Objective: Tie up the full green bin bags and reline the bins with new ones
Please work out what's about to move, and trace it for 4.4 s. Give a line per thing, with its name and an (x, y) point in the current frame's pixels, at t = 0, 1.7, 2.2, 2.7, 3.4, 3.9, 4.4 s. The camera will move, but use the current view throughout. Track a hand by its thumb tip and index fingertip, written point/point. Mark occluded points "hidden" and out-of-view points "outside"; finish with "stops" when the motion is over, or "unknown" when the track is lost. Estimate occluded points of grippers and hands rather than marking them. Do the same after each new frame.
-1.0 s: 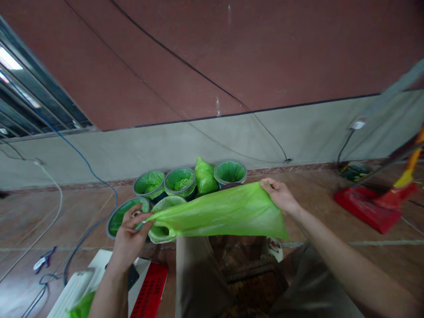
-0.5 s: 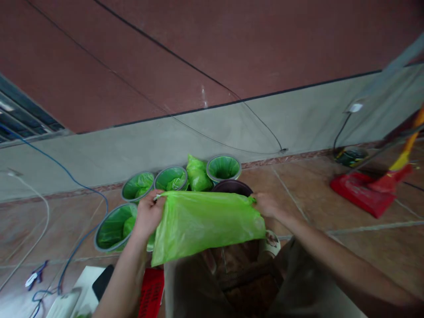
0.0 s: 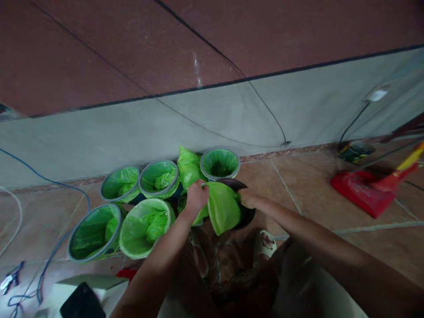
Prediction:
green plastic bin bag: (222, 207) (236, 205) (236, 206) (237, 206) (238, 205) (236, 202) (235, 201)
left hand: (204, 186)/(207, 188) (200, 194)/(201, 198) (214, 198)/(203, 185) (197, 195)/(198, 194) (206, 190)/(209, 191) (194, 192)/(195, 192) (197, 191)/(200, 190)
right hand: (230, 193)/(231, 194) (255, 192)/(259, 194) (246, 197)/(248, 195) unknown

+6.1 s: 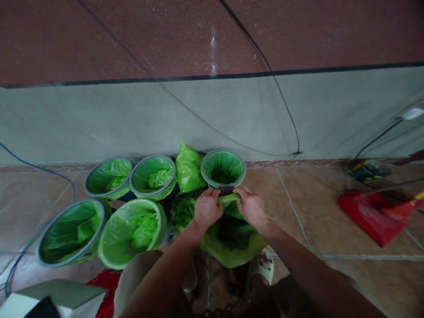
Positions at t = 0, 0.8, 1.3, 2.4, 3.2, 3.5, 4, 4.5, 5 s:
green plastic bin bag: (232, 234) (233, 229) (234, 232) (233, 233) (231, 224) (231, 219) (230, 231) (230, 234) (229, 221)
left hand: (218, 203)/(221, 196) (208, 201)/(209, 191) (215, 195)/(217, 192) (232, 209)/(229, 186) (204, 199)/(205, 196) (199, 197)/(200, 194) (232, 211)/(229, 183) (221, 199)/(225, 194) (204, 193)/(206, 189)
right hand: (240, 200)/(232, 194) (246, 197)/(240, 191) (243, 198)/(241, 197) (241, 198)/(234, 192) (249, 192)/(244, 187) (261, 189)/(255, 183) (241, 201)/(233, 196) (241, 200)/(232, 194) unknown

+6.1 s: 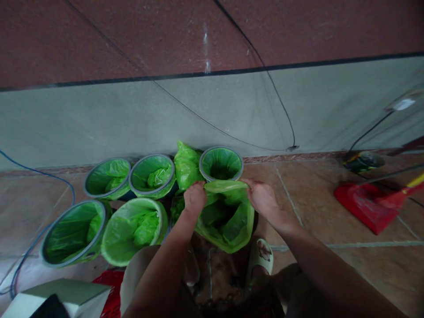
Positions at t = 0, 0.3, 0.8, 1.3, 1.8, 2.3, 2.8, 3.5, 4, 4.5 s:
green plastic bin bag: (225, 216) (225, 214) (230, 209) (227, 220) (225, 216) (227, 211) (234, 211) (223, 217) (220, 216) (228, 220)
left hand: (202, 190)/(205, 185) (198, 187)/(201, 183) (191, 193)/(191, 191) (223, 199)/(223, 182) (208, 191)/(212, 186) (204, 189)/(206, 185) (214, 200)/(211, 204) (219, 193)/(221, 189) (206, 182)/(209, 182) (215, 193)/(216, 171)
right hand: (249, 188)/(240, 181) (254, 188)/(247, 187) unknown

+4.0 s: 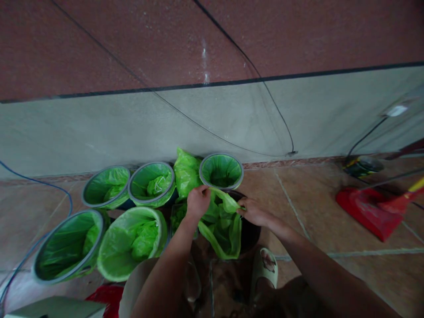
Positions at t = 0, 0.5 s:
green plastic bin bag: (222, 225) (230, 230)
left hand: (206, 191)/(210, 190) (216, 201)/(217, 179)
right hand: (238, 210)/(238, 211) (239, 199)/(241, 205)

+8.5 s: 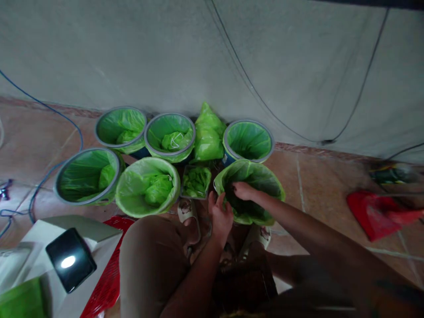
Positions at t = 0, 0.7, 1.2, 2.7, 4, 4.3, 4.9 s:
green plastic bin bag: (250, 192) (250, 194) (252, 193) (246, 196) (247, 196) (264, 202) (271, 203)
dark maroon round bin: (248, 194) (250, 198) (251, 197) (245, 199) (246, 199) (263, 205) (270, 206)
left hand: (226, 205)/(225, 194) (239, 225)/(242, 228) (237, 229)/(235, 229) (255, 219)/(258, 210) (248, 234)/(247, 232) (240, 228)/(239, 228) (248, 230)/(257, 221)
right hand: (233, 192)/(229, 192) (264, 229)/(261, 229) (271, 232)/(266, 232) (280, 209)/(272, 206) (280, 223)/(270, 222) (287, 235)/(275, 229) (291, 245)/(279, 233)

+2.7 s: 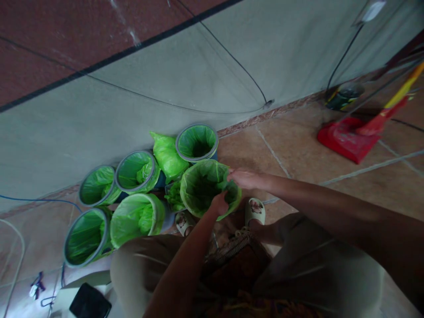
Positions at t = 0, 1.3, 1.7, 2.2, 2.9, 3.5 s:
green plastic bin bag: (208, 189) (209, 189) (224, 186) stops
dark maroon round bin: (209, 192) (210, 191) (224, 188) stops
left hand: (225, 202)/(228, 194) (222, 219)/(224, 217) (215, 217)/(216, 217) (214, 216)/(221, 205) (221, 217)/(223, 216) (221, 215)/(223, 212)
right hand: (235, 185)/(230, 186) (242, 196)/(236, 199) (249, 203)/(242, 202) (255, 210)/(246, 205) (239, 210)/(256, 209) (228, 207)/(237, 207)

